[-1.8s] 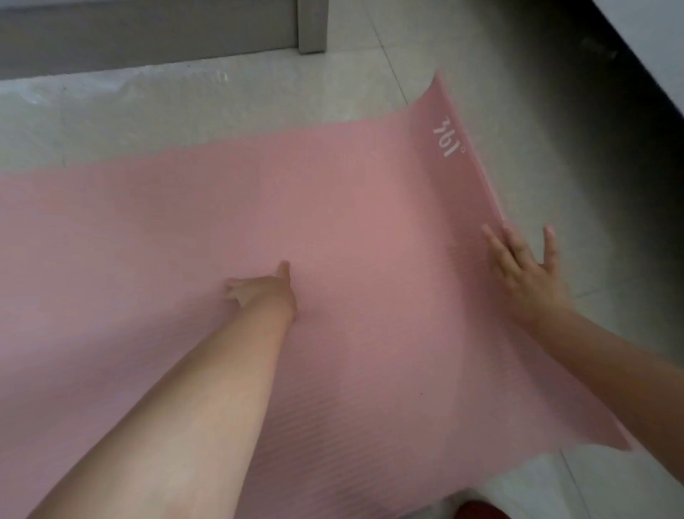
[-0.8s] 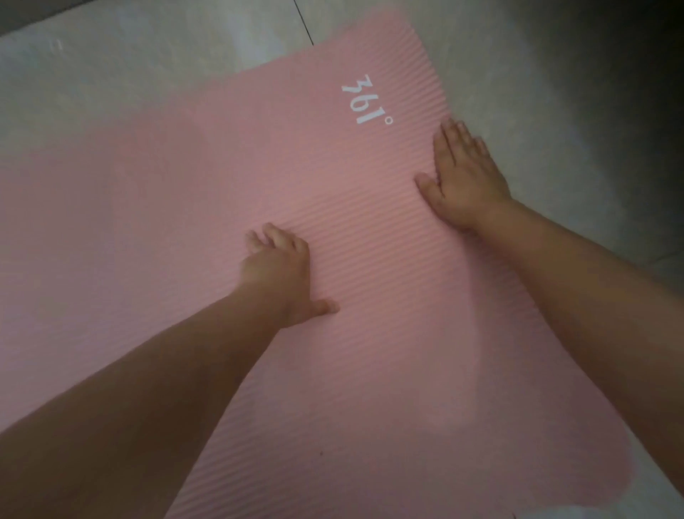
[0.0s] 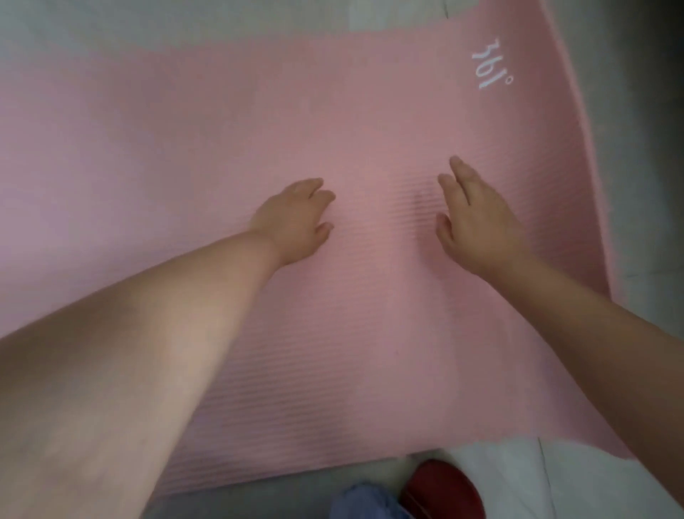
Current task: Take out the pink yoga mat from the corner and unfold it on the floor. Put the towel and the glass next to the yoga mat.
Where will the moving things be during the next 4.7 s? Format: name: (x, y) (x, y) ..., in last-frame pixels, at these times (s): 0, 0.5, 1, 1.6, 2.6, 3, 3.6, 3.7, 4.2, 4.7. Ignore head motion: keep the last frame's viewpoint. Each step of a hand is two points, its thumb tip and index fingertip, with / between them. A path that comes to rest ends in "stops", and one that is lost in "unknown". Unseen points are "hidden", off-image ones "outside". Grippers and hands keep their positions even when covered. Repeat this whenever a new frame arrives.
left hand: (328, 218)/(329, 183) outside unknown
right hand: (443, 217)/(446, 173) outside unknown

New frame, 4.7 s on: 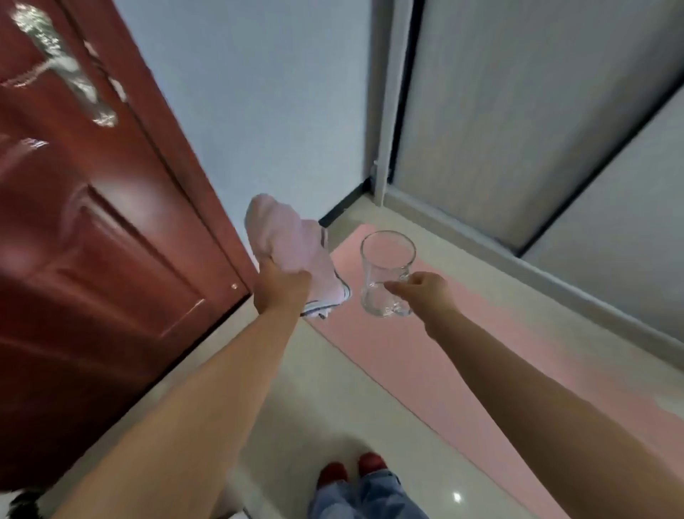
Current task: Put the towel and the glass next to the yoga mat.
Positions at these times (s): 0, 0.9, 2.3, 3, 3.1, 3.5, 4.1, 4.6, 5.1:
pink yoga mat: (470, 380) (470, 380) (470, 380) (470, 380) (470, 380) (470, 380) (470, 380) outside outside
pink towel with striped edge: (296, 257) outside outside outside outside outside outside stops
clear glass mug: (387, 274) outside outside outside outside outside outside stops
left hand: (304, 273)/(281, 261) outside outside outside outside outside outside outside outside
right hand: (383, 285)/(408, 292) outside outside outside outside outside outside outside outside

